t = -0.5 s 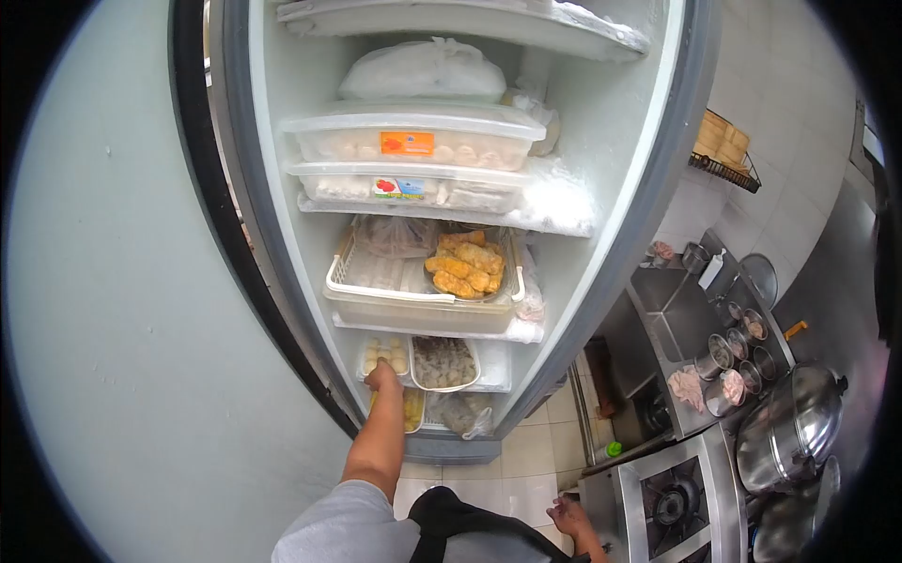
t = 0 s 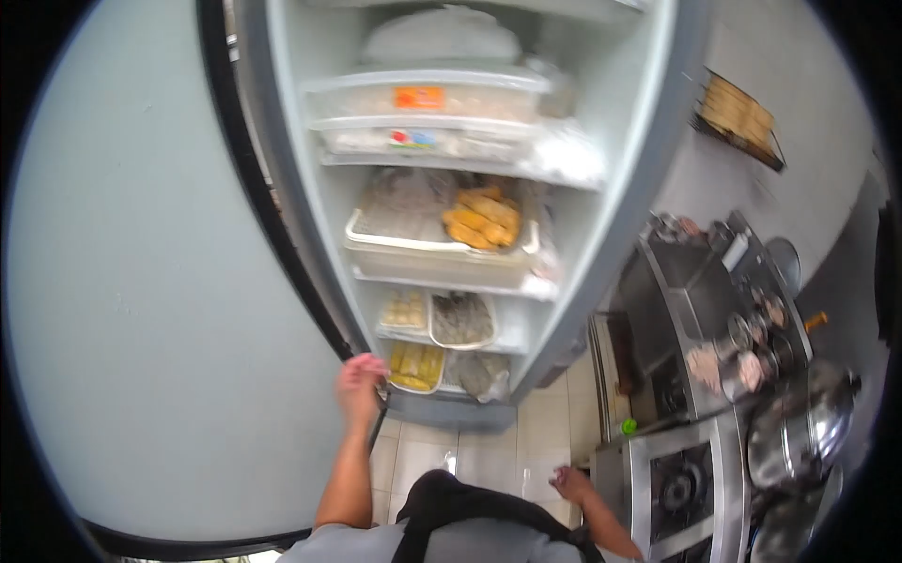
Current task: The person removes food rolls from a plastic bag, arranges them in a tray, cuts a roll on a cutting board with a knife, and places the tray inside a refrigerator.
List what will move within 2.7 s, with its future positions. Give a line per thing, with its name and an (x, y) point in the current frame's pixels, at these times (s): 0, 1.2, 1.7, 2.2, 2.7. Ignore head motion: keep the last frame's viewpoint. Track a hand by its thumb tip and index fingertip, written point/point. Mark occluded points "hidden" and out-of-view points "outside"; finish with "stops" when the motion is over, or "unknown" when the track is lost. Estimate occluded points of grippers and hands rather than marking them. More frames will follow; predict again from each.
gray refrigerator door: (148, 296) (393, 482) (533, 378) (454, 235) (351, 310)
left hand: (370, 366)/(368, 357) (420, 559)/(410, 543) (555, 480)/(530, 455) (486, 402)/(477, 363) (295, 399)/(294, 389)
right hand: (549, 483)/(556, 474) (577, 538)/(577, 524) (588, 547)/(592, 535) (543, 515)/(546, 497) (454, 432)/(459, 416)

